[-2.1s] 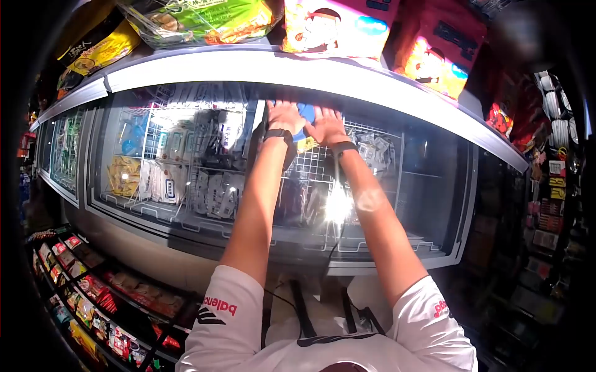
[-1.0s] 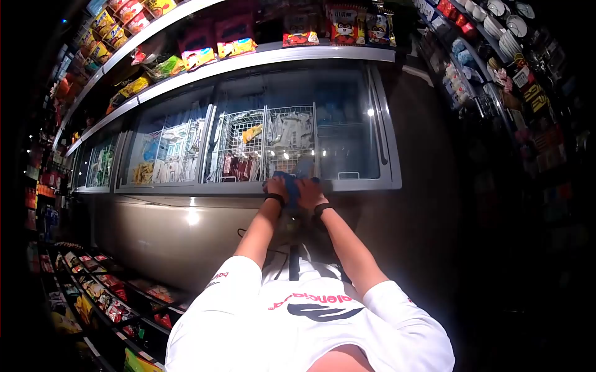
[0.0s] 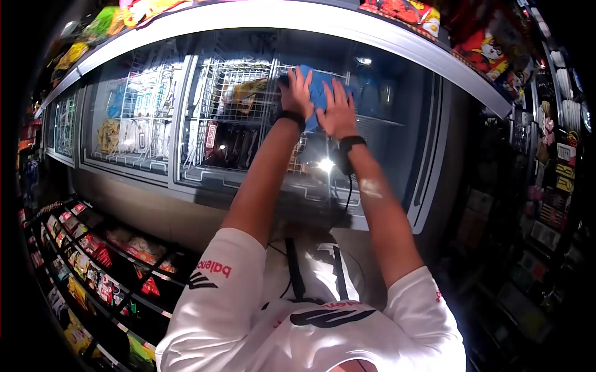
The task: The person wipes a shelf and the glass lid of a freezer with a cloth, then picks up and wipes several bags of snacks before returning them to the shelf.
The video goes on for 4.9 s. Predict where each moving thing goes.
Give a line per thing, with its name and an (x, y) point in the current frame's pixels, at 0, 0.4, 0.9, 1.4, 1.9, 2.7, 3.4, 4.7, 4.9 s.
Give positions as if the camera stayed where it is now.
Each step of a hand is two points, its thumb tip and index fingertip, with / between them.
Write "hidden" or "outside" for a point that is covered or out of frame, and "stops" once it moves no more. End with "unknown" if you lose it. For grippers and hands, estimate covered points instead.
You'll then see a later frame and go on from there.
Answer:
blue cloth: (317, 89) (321, 68) (339, 130) (364, 212) (381, 199) (407, 101) (383, 166) (299, 94) (300, 78)
left hand: (311, 103)/(310, 71) (317, 74)/(312, 48) (326, 137)/(328, 110) (355, 209)/(355, 195) (369, 193)/(357, 192) (392, 93)/(387, 87) (375, 164)/(369, 152) (300, 93)/(285, 80) (302, 65)/(290, 56)
right hand: (317, 110)/(325, 82) (319, 78)/(330, 57) (338, 139)/(352, 124) (367, 229)/(382, 214) (390, 203)/(395, 196) (406, 101)/(415, 95) (388, 165)/(400, 162) (301, 94)/(310, 73) (299, 58)/(310, 43)

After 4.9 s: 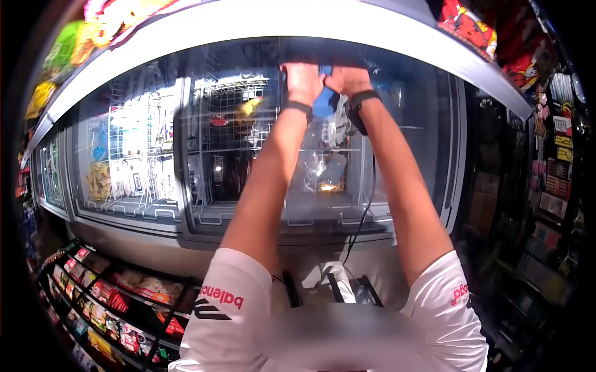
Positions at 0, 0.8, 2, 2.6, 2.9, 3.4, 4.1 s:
blue cloth: (323, 93) (297, 219) (93, 83) (308, 41) (527, 119) (521, 111) (64, 102)
left hand: (323, 78)/(306, 68) (294, 219)/(285, 205) (98, 115)/(78, 84) (272, 90)/(261, 30) (506, 124)/(523, 103) (508, 113)/(520, 99) (79, 118)/(62, 107)
right hand: (321, 71)/(330, 51) (303, 228)/(314, 202) (132, 98)/(93, 63) (380, 75)/(371, 7) (529, 141)/(543, 123) (521, 129)/(534, 110) (80, 103)/(58, 96)

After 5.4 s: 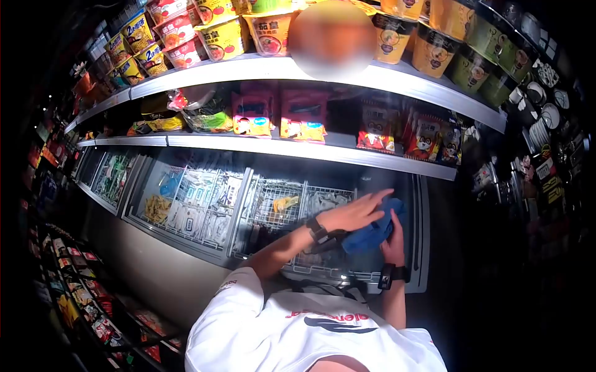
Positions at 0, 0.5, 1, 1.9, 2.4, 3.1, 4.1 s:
blue cloth: (374, 228) (377, 233) (379, 239) (304, 181) (324, 185) (318, 193) (303, 208)
pink snack bag: (304, 116) (304, 115) (297, 112) (293, 217) (290, 209) (292, 217) (272, 184)
left hand: (383, 216)/(388, 194) (303, 124)/(279, 115) (301, 126)/(285, 110) (278, 209)/(295, 192) (292, 220)/(299, 214) (280, 212)/(296, 192) (264, 204)/(283, 187)
right hand: (375, 230)/(389, 209) (395, 231)/(383, 223) (398, 237)/(388, 227) (305, 198)/(314, 170) (328, 178)/(330, 164) (306, 200)/(309, 187) (294, 230)/(296, 214)

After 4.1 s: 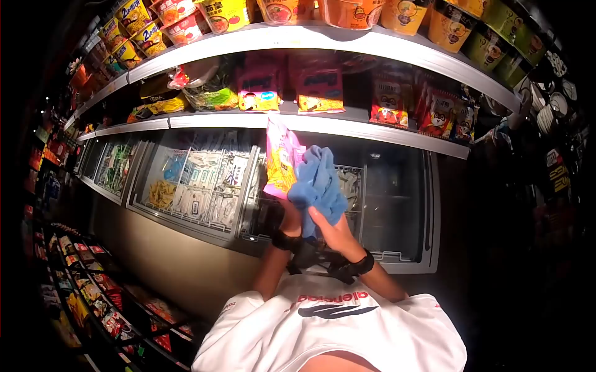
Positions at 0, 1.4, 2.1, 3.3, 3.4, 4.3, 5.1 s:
blue cloth: (319, 184) (380, 221) (380, 213) (241, 184) (240, 187) (279, 203) (281, 194)
pink snack bag: (283, 160) (316, 92) stops
pink snack bag: (260, 87) (262, 100) (268, 102) (237, 206) (230, 206) (246, 184) (262, 180)
left hand: (275, 181)/(296, 163) (280, 99)/(256, 85) (276, 110)/(262, 92) (229, 226)/(238, 209) (223, 224)/(233, 205) (255, 197)/(231, 175) (254, 197)/(266, 190)
right hand: (310, 209)/(311, 192) (406, 209)/(396, 202) (399, 199)/(394, 193) (232, 217)/(231, 199) (231, 216)/(232, 201) (261, 217)/(260, 191) (269, 216)/(274, 195)

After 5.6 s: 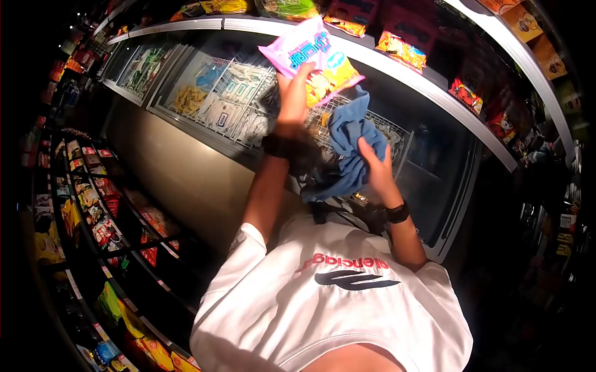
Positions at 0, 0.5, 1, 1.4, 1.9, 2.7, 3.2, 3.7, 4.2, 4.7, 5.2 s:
blue cloth: (352, 144) (410, 164) (410, 172) (419, 178) (433, 191) (416, 120) (414, 106) (417, 142) (403, 129) (434, 168) (454, 198)
pink snack bag: (312, 63) (348, 11) (355, 18) (350, 14) stops
red raccoon snack bag: (469, 89) (469, 89) (469, 89) (469, 89) (466, 83) (379, 126) (369, 109) (391, 115) (379, 104) (430, 76) (485, 98)
left hand: (311, 59)/(302, 49) (343, 13)/(341, 5) (359, 9)/(352, 1) (458, 81)/(448, 68) (472, 76)/(457, 67) (389, 155)/(385, 123) (381, 135)/(377, 111) (371, 110)/(354, 79) (363, 109)/(375, 94) (441, 85)/(426, 61) (491, 109)/(481, 96)
right hand: (359, 142)/(355, 132) (427, 153)/(421, 144) (430, 162)/(425, 156) (439, 170)/(434, 163) (460, 186)/(450, 177) (396, 137)/(398, 121) (390, 118)/(391, 108) (425, 124)/(402, 105) (401, 149)/(384, 131) (466, 172)/(451, 153) (477, 201)/(464, 186)

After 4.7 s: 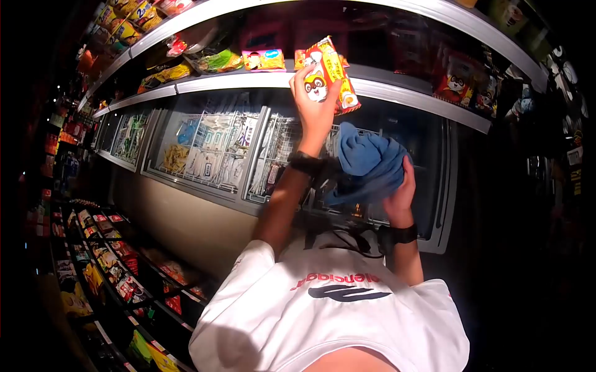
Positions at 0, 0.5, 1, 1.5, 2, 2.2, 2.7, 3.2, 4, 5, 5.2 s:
blue cloth: (367, 166) (408, 187) (387, 197) (364, 193) (244, 178) (236, 183) (252, 174) (225, 190) hidden (157, 134) (156, 134)
red raccoon snack bag: (327, 78) (421, 68) (412, 71) stops
large yellow noodle pack: (168, 72) (168, 72) (168, 72) (168, 72) (168, 72) (168, 72) (169, 63) (173, 62) (164, 158) stops
left hand: (337, 82)/(314, 67) (430, 77)/(414, 68) (345, 148)/(345, 135) (255, 171)/(255, 166) (180, 177)/(184, 176) (171, 169)/(174, 166) (147, 68)/(146, 61) (147, 64)/(149, 61) (123, 133)/(122, 130) (140, 154)/(152, 149) (140, 154)/(152, 148)
right hand: (406, 157)/(383, 143) (437, 182)/(419, 170) (406, 189)/(412, 186) (369, 189)/(390, 182) (241, 180)/(251, 162) (240, 168)/(239, 169) (254, 167)/(255, 163) (230, 188)/(229, 180) (152, 149)/(154, 149) (149, 148)/(163, 130) (150, 147)/(160, 131)

